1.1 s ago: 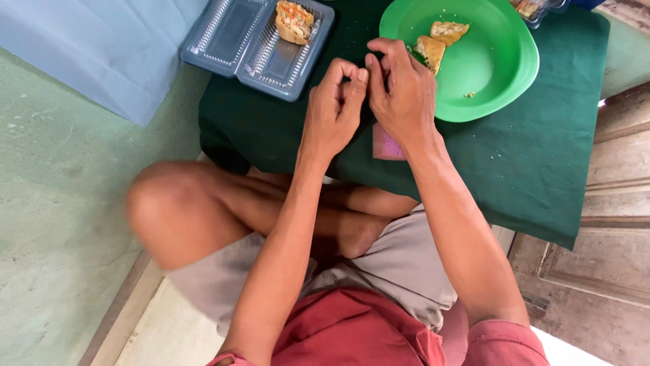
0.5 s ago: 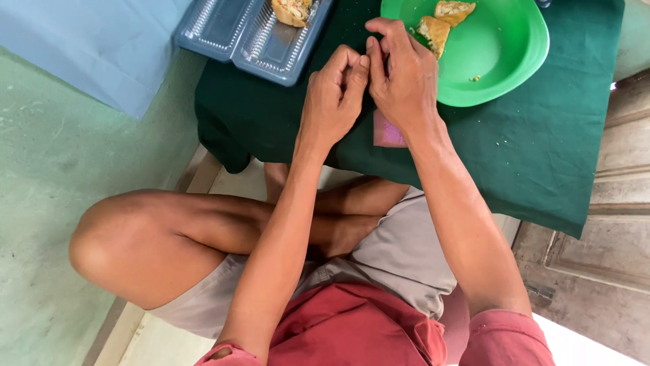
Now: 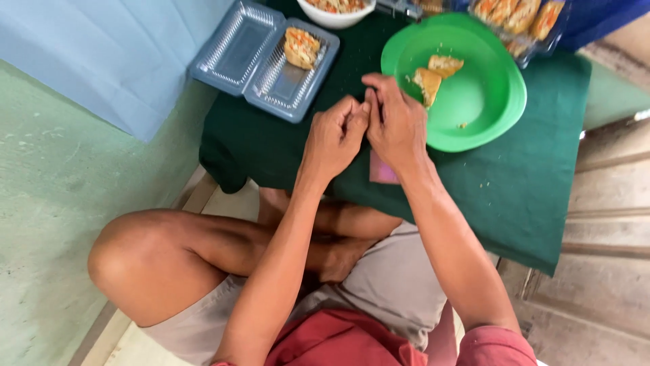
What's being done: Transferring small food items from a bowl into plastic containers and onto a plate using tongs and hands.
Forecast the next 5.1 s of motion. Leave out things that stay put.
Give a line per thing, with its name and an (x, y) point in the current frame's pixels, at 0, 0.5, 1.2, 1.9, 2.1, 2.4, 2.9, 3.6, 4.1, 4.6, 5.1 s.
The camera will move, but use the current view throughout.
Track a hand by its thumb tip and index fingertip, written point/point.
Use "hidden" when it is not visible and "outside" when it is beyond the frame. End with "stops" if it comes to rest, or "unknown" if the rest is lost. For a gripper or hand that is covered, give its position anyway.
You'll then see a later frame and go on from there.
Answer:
small fried tofu piece: (445, 66) (445, 66) (445, 66) (445, 66) (445, 66) (445, 66) (445, 66) (445, 66) (445, 66) (445, 66) (412, 84)
left hand: (364, 108)/(354, 129) (357, 107)/(348, 127) (358, 106)/(350, 129) (354, 105)/(344, 126) (354, 103)/(344, 128) (354, 105)/(345, 131) (356, 71)/(359, 42) (303, 30)/(343, 13) (379, 75)/(389, 50) (389, 70)/(400, 60) (381, 62)/(393, 54)
right hand: (369, 92)/(362, 79) (366, 99)/(353, 82) (366, 104)/(351, 82) (363, 102)/(349, 85) (360, 105)/(347, 88) (358, 101)/(346, 79) (385, 58)/(379, 26) (380, 55)/(376, 25) (448, 55)/(446, 59) (449, 80)/(443, 74) (434, 72)/(428, 65)

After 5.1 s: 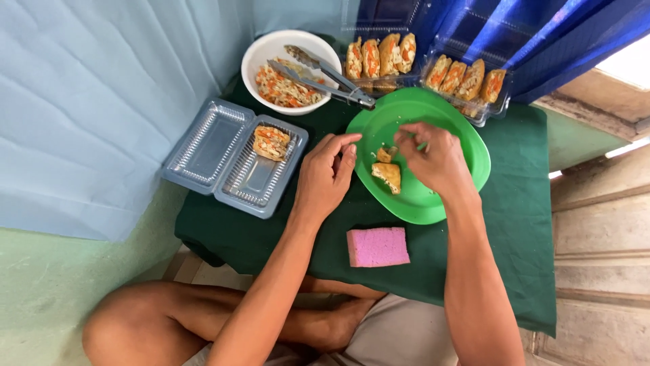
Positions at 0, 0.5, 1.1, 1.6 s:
small fried tofu piece: (386, 155) (379, 146) (350, 150) (346, 146)
left hand: (351, 147)/(362, 137) (366, 152)/(362, 132) (351, 152)/(357, 137) (344, 150)/(349, 140)
right hand: (406, 141)/(399, 134) (386, 146)/(389, 119) (367, 146)/(366, 134) (362, 141)/(361, 133)

